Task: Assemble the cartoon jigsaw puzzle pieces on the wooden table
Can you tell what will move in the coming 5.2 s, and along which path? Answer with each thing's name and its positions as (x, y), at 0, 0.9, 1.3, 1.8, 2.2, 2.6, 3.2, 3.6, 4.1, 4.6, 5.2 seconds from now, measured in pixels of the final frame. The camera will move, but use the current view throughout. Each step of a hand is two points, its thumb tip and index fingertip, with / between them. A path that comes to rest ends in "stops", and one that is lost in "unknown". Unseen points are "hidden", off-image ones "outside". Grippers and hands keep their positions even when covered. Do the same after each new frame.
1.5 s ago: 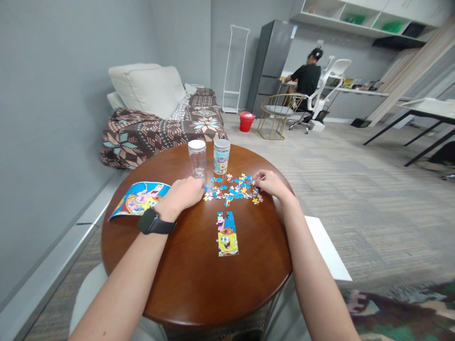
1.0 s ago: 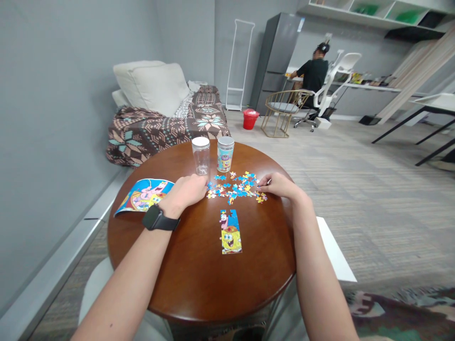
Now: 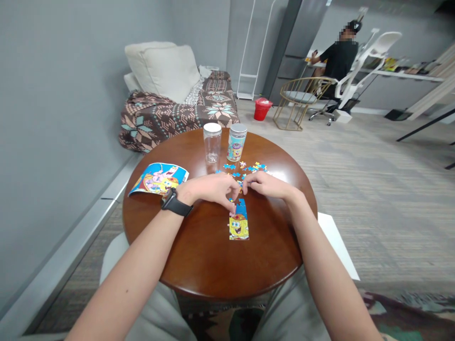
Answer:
small blue jigsaw piece: (242, 190) (239, 201) (238, 186) (240, 185) (239, 185) (240, 185) (240, 189) (241, 190) (241, 190) hidden hidden
left hand: (237, 212)/(233, 204) (236, 215)/(235, 204) (233, 207)/(232, 199) (234, 192)/(230, 193) (238, 193)/(233, 194) (237, 187)/(232, 190) (236, 183)/(233, 186) (234, 183)/(233, 186) (233, 183)/(231, 185) (215, 171)/(212, 174) (213, 173)/(211, 177)
right hand: (252, 187)/(247, 195) (241, 204)/(238, 203) (252, 185)/(240, 191) (242, 191)/(240, 183) (243, 192)/(239, 184) (242, 191)/(244, 185) (241, 193)/(244, 187) (243, 192)/(239, 189) (244, 187)/(241, 186) (270, 165)/(264, 163) (277, 167)/(272, 167)

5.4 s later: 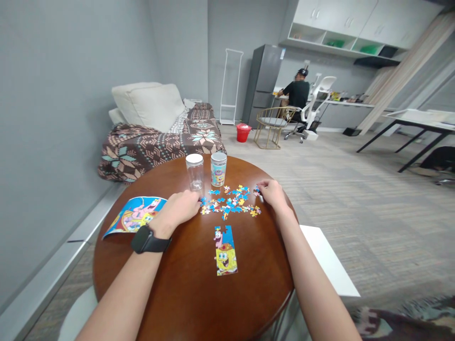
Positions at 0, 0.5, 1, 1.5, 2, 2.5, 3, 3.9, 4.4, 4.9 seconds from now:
left hand: (199, 202)/(199, 204) (200, 203)/(201, 203) (200, 204)/(203, 204) (201, 204)/(206, 205) (208, 210)/(211, 210) (210, 209)/(208, 210) (195, 202)/(193, 205) (207, 215)/(202, 209) (207, 212)/(205, 205) (208, 209)/(211, 203)
right hand: (261, 187)/(256, 187) (261, 188)/(257, 187) (242, 194)/(239, 192) (236, 204)/(233, 201) (229, 210)/(228, 209) (227, 214)/(226, 210) (229, 209)/(225, 208) (232, 196)/(228, 195) (257, 188)/(251, 188) (258, 191)/(251, 189)

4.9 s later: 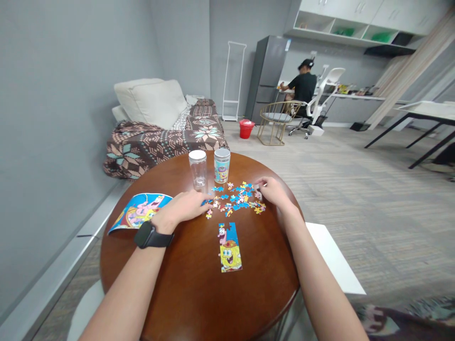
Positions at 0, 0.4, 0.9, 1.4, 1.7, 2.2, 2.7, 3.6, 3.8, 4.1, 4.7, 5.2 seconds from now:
left hand: (212, 206)/(214, 200) (211, 205)/(214, 200) (211, 205)/(215, 201) (211, 206)/(214, 201) (210, 206)/(214, 200) (210, 206)/(214, 200) (210, 206)/(214, 201) (210, 202)/(210, 197) (206, 204)/(204, 199) (206, 205)/(202, 204) (210, 205)/(210, 207) (211, 205)/(210, 206)
right hand: (262, 187)/(254, 186) (241, 200)/(240, 197) (244, 199)/(242, 196) (263, 185)/(260, 184) (267, 186)/(263, 183) (269, 189)/(265, 185) (268, 191)/(265, 188) (248, 193)/(245, 191) (239, 204)/(237, 200) (241, 204)/(239, 202) (245, 198)/(241, 196) (253, 196)/(248, 196)

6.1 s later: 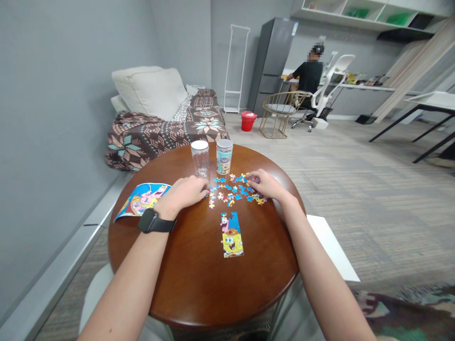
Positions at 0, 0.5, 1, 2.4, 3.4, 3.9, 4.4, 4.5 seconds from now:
blue jigsaw edge piece: hidden (245, 182) (230, 203) (227, 213) (227, 216) (227, 217) stops
left hand: (206, 190)/(204, 192) (207, 192)/(207, 193) (224, 206)/(214, 204) (225, 222)/(214, 212) (225, 222)/(215, 212) (225, 220)/(214, 212) (225, 217)/(214, 211) (225, 215)/(214, 210)
right hand: (249, 183)/(245, 179) (246, 185)/(246, 182) (234, 204)/(230, 202) (231, 213)/(228, 214) (230, 217)/(228, 217) (228, 218)/(228, 217) (228, 208)/(229, 209) (229, 202)/(229, 204)

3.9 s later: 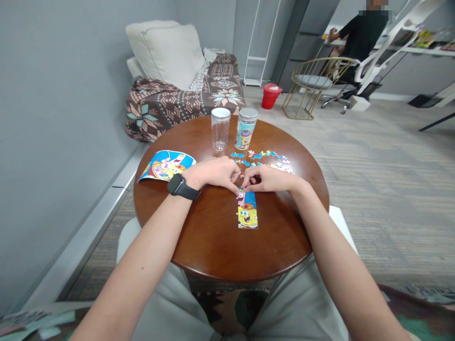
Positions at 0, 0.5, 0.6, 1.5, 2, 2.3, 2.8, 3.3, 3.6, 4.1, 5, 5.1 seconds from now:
left hand: (241, 194)/(230, 186) (241, 191)/(230, 184) (241, 189)/(230, 183) (232, 169)/(228, 163) (232, 180)/(228, 166) (233, 180)/(228, 171) (230, 179)/(226, 174) (228, 180)/(224, 177) (230, 179)/(224, 177) (229, 184)/(220, 179) (233, 181)/(224, 179) (231, 175)/(226, 177)
right hand: (245, 192)/(243, 192) (245, 183)/(245, 184) (247, 177)/(246, 179) (259, 167)/(252, 167) (248, 177)/(246, 172) (248, 176)/(250, 175) (249, 175)/(249, 173) (250, 175)/(250, 174) (249, 177)/(251, 174) (251, 176)/(251, 174) (251, 176)/(252, 175) (253, 174)/(248, 172)

